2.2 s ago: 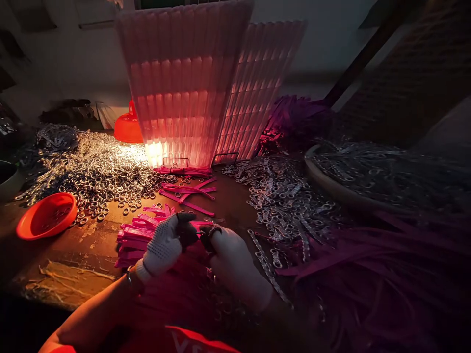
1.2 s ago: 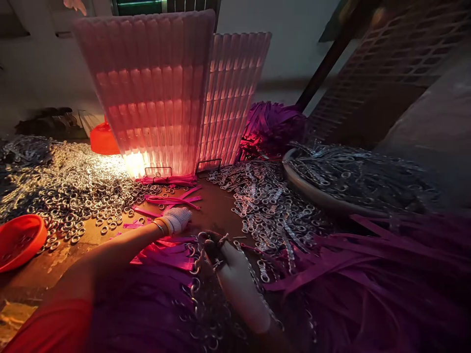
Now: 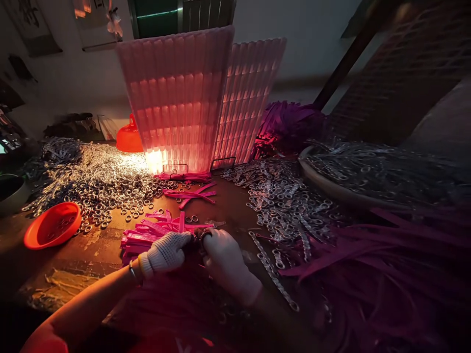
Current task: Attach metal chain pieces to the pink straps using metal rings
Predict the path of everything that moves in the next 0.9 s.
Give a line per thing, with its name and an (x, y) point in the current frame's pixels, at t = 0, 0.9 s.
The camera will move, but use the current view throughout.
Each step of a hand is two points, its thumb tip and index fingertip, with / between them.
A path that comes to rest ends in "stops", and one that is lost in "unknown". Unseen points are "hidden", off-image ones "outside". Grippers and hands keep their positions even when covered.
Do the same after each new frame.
right hand: (213, 248)/(203, 246) (223, 252)/(219, 251)

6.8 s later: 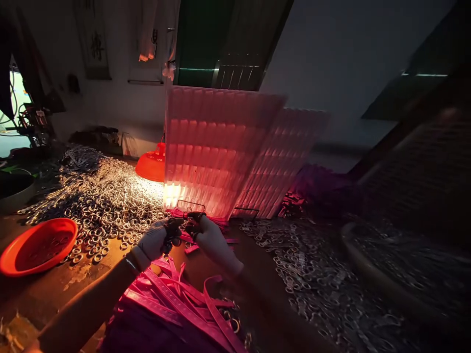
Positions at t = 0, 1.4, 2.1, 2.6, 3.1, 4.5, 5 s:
pink strap: (210, 299) (210, 299) (210, 299) (210, 299) (210, 299) (193, 303) (163, 305)
left hand: (178, 224)/(182, 224) (213, 223)/(213, 231) (231, 243)/(225, 249) (233, 230)/(240, 234) (233, 243)/(232, 247) (195, 284)/(196, 293) (206, 286)/(219, 292)
right hand: (190, 230)/(183, 217) (223, 230)/(218, 230) (239, 249)/(224, 231) (249, 239)/(247, 242) (247, 262)/(238, 257) (224, 305)/(220, 299) outside

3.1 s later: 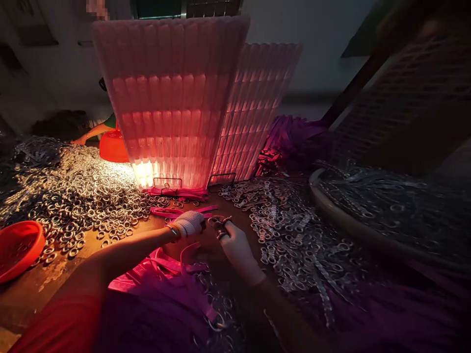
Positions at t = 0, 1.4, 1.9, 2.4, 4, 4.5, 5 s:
pink strap: (184, 260) (167, 277) (138, 286) (126, 294) hidden hidden hidden
pink strap: (180, 211) (180, 211) (180, 211) (180, 211) (180, 211) (176, 220) (173, 258)
left hand: (205, 213)/(205, 217) (167, 260)/(170, 268) (179, 259)/(192, 261) unknown
right hand: (216, 228)/(210, 225) (195, 273)/(192, 268) (236, 321)/(226, 317) (236, 299)/(225, 286) (206, 267)/(199, 260) (221, 246)/(215, 246) (217, 249)/(205, 240)

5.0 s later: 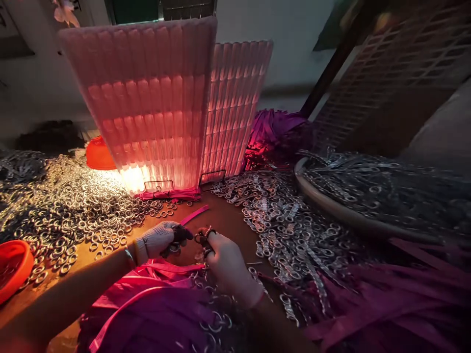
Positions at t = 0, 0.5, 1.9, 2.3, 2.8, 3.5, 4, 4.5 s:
pink strap: (168, 265) (146, 306) (160, 291) (166, 270) hidden hidden hidden hidden
bunch of metal rings: hidden hidden (169, 260) (158, 246) (166, 271) (162, 266) (171, 265) (159, 260)
metal chain piece: hidden hidden hidden hidden (268, 244) (189, 267) (188, 268) (181, 248)
left hand: (187, 233)/(191, 238) (187, 266)/(186, 267) (168, 263)/(172, 265) (169, 242)/(175, 243) (175, 243)/(190, 251) (175, 240)/(175, 248) (181, 253)/(179, 260) (168, 237)/(166, 247)
right hand: (211, 250)/(199, 242) (193, 252)/(188, 250) (190, 261)/(188, 255) (209, 259)/(209, 255) (275, 243)/(272, 243) (187, 246)/(174, 234) (192, 260)/(186, 261) (168, 242)/(171, 249)

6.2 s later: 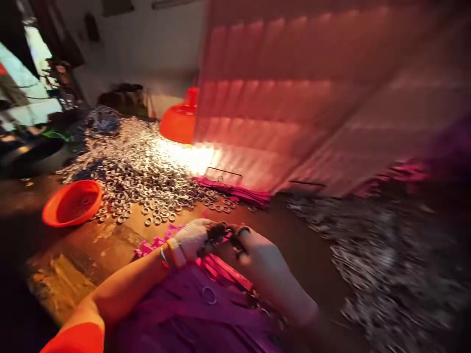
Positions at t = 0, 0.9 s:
bunch of metal rings: (208, 245) (233, 249)
metal chain piece: (232, 238) (245, 247)
left hand: (229, 231)/(222, 241) (238, 251)/(234, 254)

